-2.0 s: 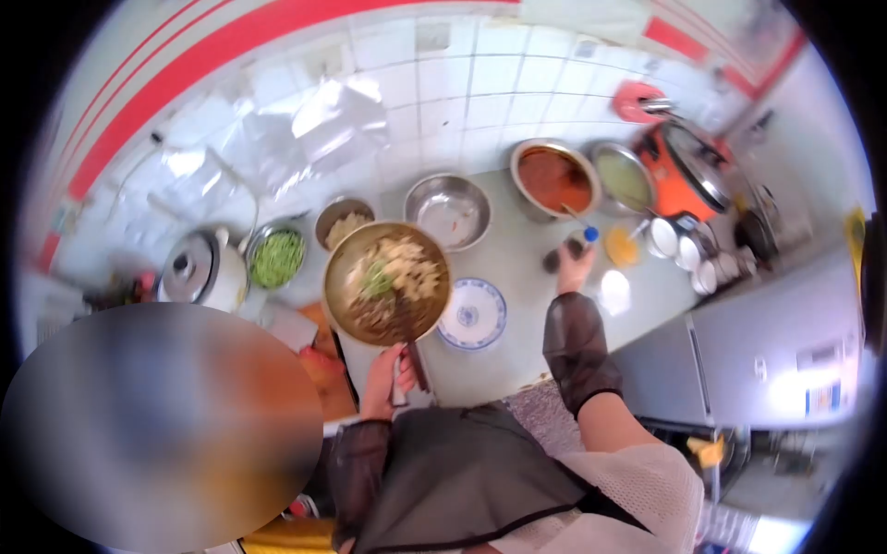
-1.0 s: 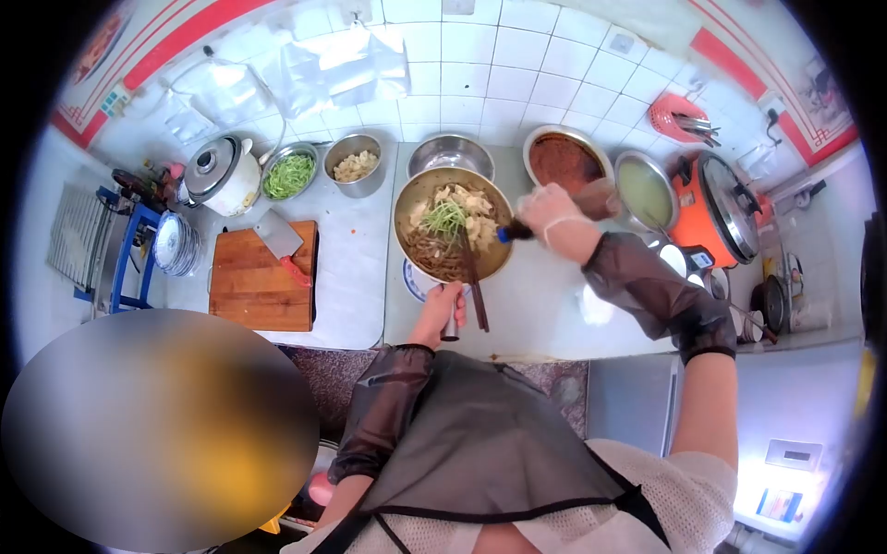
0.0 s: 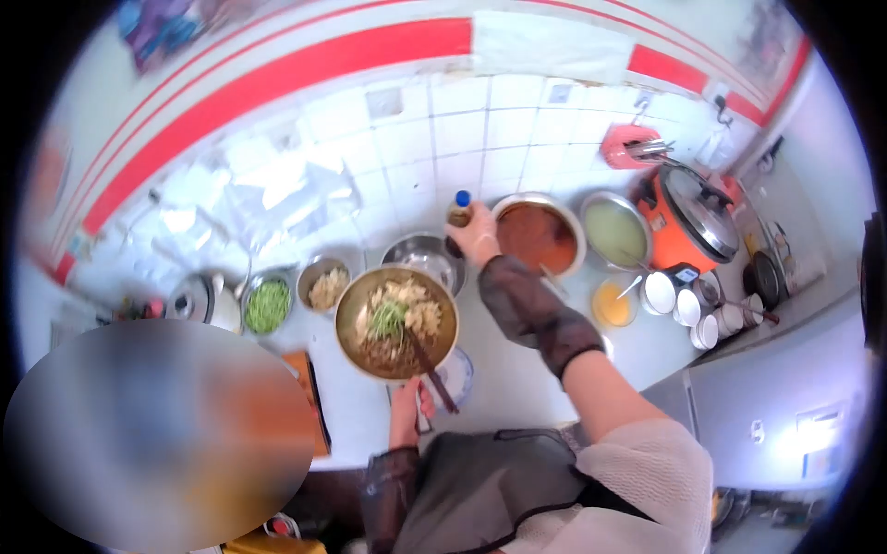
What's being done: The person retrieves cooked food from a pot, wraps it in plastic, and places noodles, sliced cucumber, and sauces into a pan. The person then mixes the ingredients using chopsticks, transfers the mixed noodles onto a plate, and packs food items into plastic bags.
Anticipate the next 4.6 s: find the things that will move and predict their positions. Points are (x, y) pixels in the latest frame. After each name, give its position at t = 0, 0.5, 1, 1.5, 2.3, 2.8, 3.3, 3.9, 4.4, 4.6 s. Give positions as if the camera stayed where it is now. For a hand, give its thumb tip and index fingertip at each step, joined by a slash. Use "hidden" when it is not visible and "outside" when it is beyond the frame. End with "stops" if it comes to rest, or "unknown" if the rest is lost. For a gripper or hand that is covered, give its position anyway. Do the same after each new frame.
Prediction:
metal pan with handle: (396, 323) (414, 300) (424, 282) (460, 301) (533, 320) (525, 329) (524, 328) (518, 330) stops
dark sauce bottle with blue cap: (459, 226) (470, 208) (480, 219) stops
chili-stained metal ladle: (552, 281) (552, 281) (556, 267) (560, 253) (582, 282) (582, 282) (562, 268) (591, 273) (589, 261) (584, 248)
small white bowl: (604, 348) (604, 348) (604, 348) (609, 350) (617, 354) (664, 354) (674, 349) (689, 341) stops
noodles with cucumber and toppings: (396, 324) (415, 301) (425, 284) (463, 304) (537, 323) (529, 333) (527, 333) (520, 334) stops
left hand: (415, 377)/(422, 389) (427, 356)/(433, 366) (432, 327)/(435, 338) (474, 352)/(479, 360) (546, 370)/(552, 377) (537, 377)/(542, 382) (541, 373)/(546, 379) (535, 375)/(540, 382) stops
right hand: (450, 224)/(467, 206) (457, 203)/(469, 187) (527, 219)/(541, 200) (579, 239)/(570, 238) (608, 335)/(605, 320) (653, 358)/(654, 330) (566, 296)/(559, 290) (615, 266)/(602, 268) (615, 280)/(606, 274) (605, 255)/(599, 250)

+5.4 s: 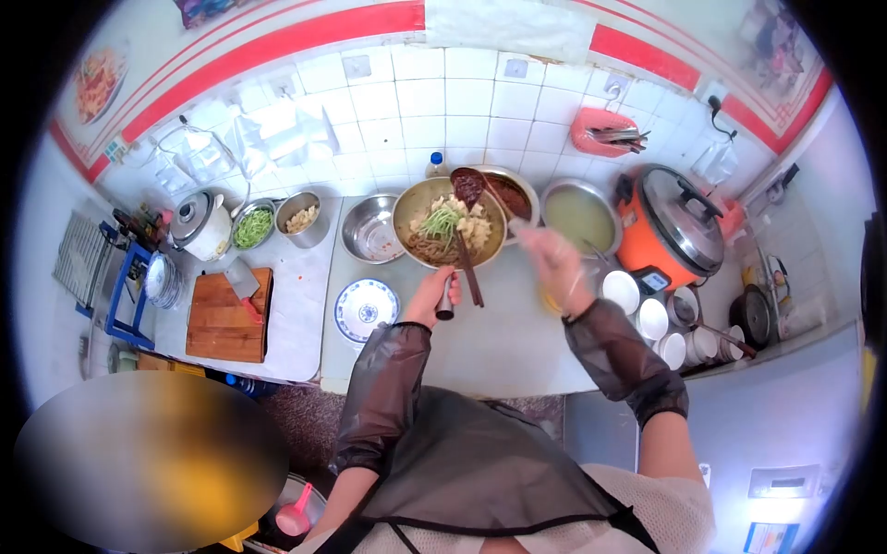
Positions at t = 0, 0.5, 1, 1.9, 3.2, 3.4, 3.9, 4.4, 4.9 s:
metal pan with handle: (449, 224) (457, 224) (415, 255) (422, 256) (409, 282) (448, 306) (516, 302) (520, 305) (521, 307)
chili-stained metal ladle: (492, 199) (502, 200) (480, 224) (512, 223) (548, 232) stops
small metal spoon: hidden hidden hidden hidden (589, 276) (581, 277) (575, 289) stops
noodles with cucumber and toppings: (448, 229) (455, 229) (415, 261) (421, 260) (413, 287) (452, 311) (516, 305) stops
left hand: (450, 268)/(453, 278) (457, 268)/(459, 279) (423, 300)/(426, 308) (427, 301)/(430, 309) (401, 332)/(407, 342) (432, 350)/(436, 360) (500, 341)/(498, 350) (505, 344)/(503, 353) (506, 346)/(503, 356)
right hand: (530, 250)/(525, 236) (539, 255)/(535, 239) (483, 245)/(481, 237) (538, 230)/(532, 232) (601, 274)/(597, 284) (592, 268)/(589, 277) (607, 304)/(598, 302) stops

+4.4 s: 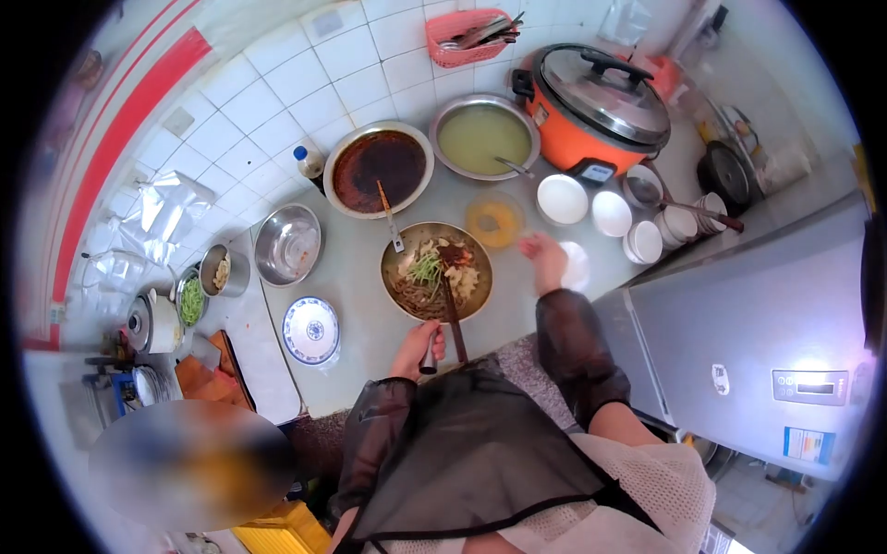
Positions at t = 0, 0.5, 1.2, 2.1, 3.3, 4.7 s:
metal pan with handle: (437, 273) (439, 275) (471, 265) (445, 189) (446, 187) (506, 203)
steel ladle: (514, 166) (514, 166) (505, 143) (517, 166) (533, 129) (566, 185)
noodles with cucumber and toppings: (435, 276) (436, 279) (471, 270) (445, 195) (447, 191) (506, 209)
left hand: (437, 321)/(439, 332) (439, 323)/(441, 334) (459, 335)/(460, 354) (452, 242)/(456, 252) (459, 232)/(462, 244) (502, 259)/(502, 271)
right hand: (543, 237)/(532, 235) (541, 231)/(532, 230) (513, 138)/(514, 136) (522, 149)/(522, 147) (557, 132)/(546, 131) (606, 240)/(597, 231)

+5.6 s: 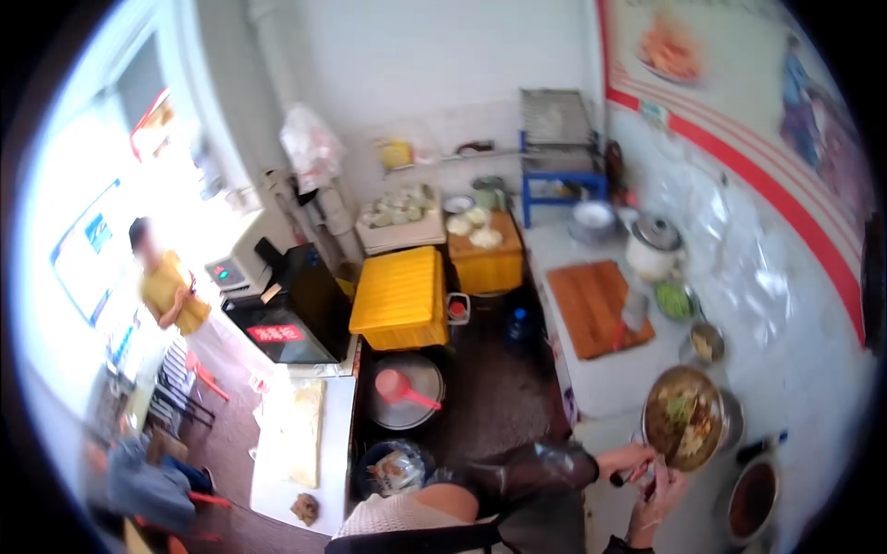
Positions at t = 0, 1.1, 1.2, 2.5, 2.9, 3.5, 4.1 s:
metal pan with handle: (683, 418) (641, 395) (630, 385) (649, 415) (635, 398) stops
pair of long dark chopsticks: (663, 464) (689, 401) (695, 408) hidden (692, 428) (685, 422) (685, 424)
noodles with cucumber and toppings: (685, 421) (638, 395) (633, 394) (646, 412) (636, 410) stops
left hand: (654, 454)/(643, 468) (636, 422)/(627, 441) (626, 420)/(620, 436) (639, 444)/(633, 458) (629, 432)/(623, 447) stops
right hand: (655, 476)/(669, 463) (696, 390)/(690, 398) (697, 392)/(691, 399) (698, 408)/(692, 414) (698, 406)/(693, 412) (689, 403)/(684, 408) (687, 406)/(683, 411)

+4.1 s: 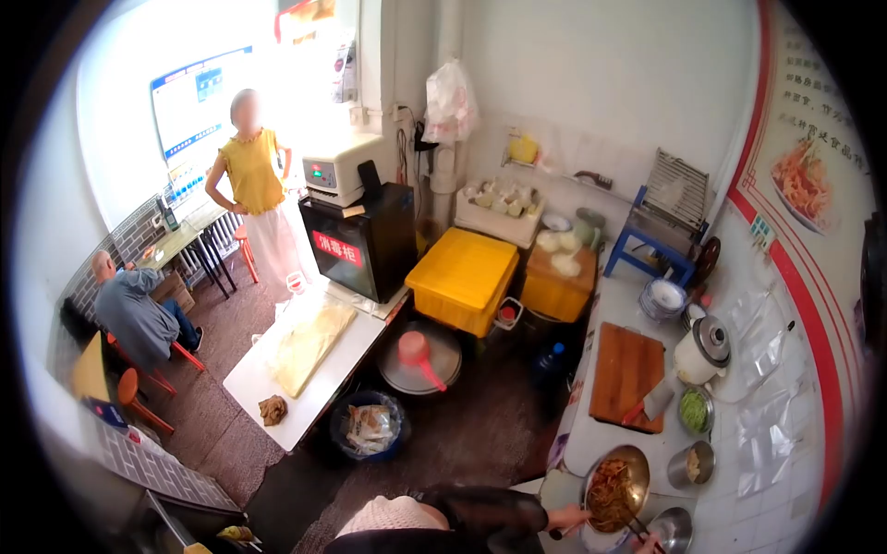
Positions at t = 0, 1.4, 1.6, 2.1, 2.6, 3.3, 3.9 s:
metal pan with handle: (617, 488) (623, 486) (623, 482) (627, 503) (634, 504) (642, 496) (643, 490)
pair of long dark chopsticks: (642, 530) (650, 543) (646, 547) (645, 542) outside (681, 538) (672, 539)
noodles with cucumber and toppings: (608, 493) (618, 493) (620, 492) (626, 501) (641, 502) (641, 505) (638, 497)
left hand: (589, 515)/(576, 524) (587, 514)/(580, 520) (588, 509)/(582, 515) (588, 525)/(580, 531) (593, 526)/(585, 530) (604, 513)/(596, 519) (604, 514)/(597, 519)
right hand: (653, 515)/(647, 517) (652, 529)/(649, 526) (647, 531)/(643, 527) (652, 529)/(648, 524) (663, 547)/(653, 541) (693, 525)/(679, 529) (677, 527)/(673, 525)

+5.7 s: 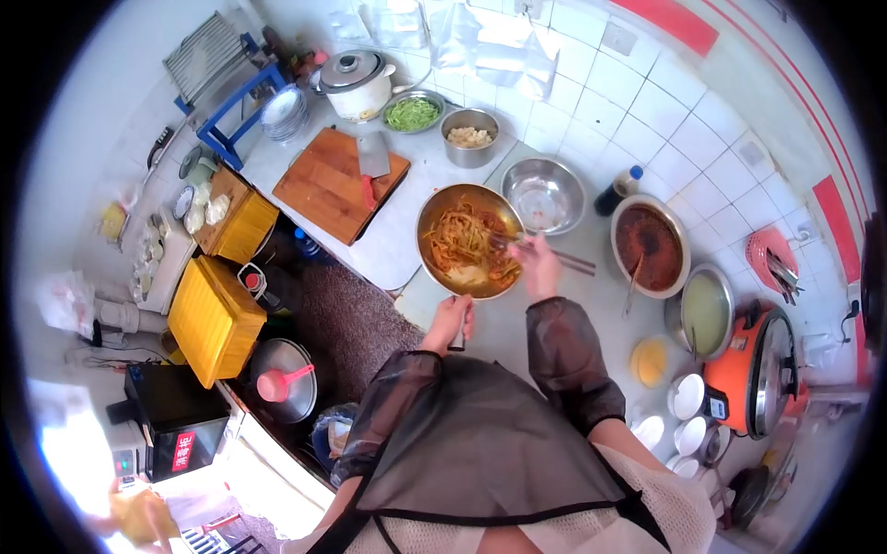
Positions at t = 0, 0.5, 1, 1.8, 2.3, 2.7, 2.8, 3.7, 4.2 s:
metal pan with handle: (471, 241) (479, 243) (464, 236) (466, 228) (468, 225) (469, 221) (471, 224) (471, 213) (485, 192)
pair of long dark chopsticks: (542, 253) (552, 255) (555, 242) (536, 227) (522, 253) (536, 277) (542, 279) (500, 314) (529, 301)
noodles with cucumber and toppings: (466, 241) (475, 241) (468, 249) (487, 264) stops
left hand: (468, 296)/(469, 307) (474, 299)/(475, 310) (453, 292)/(450, 302) (450, 289)/(442, 286) (457, 287)/(449, 283) (461, 281)/(453, 282) (465, 282)/(455, 283) (446, 267)/(440, 271) (437, 229)/(431, 236)
right hand: (542, 235)/(527, 238) (543, 239)/(528, 240) (550, 226)/(533, 234) (520, 221)/(516, 228) (512, 240)/(511, 237) (540, 265)/(527, 262) (546, 268)/(533, 266) (519, 313)/(505, 307) (542, 303)/(533, 295)

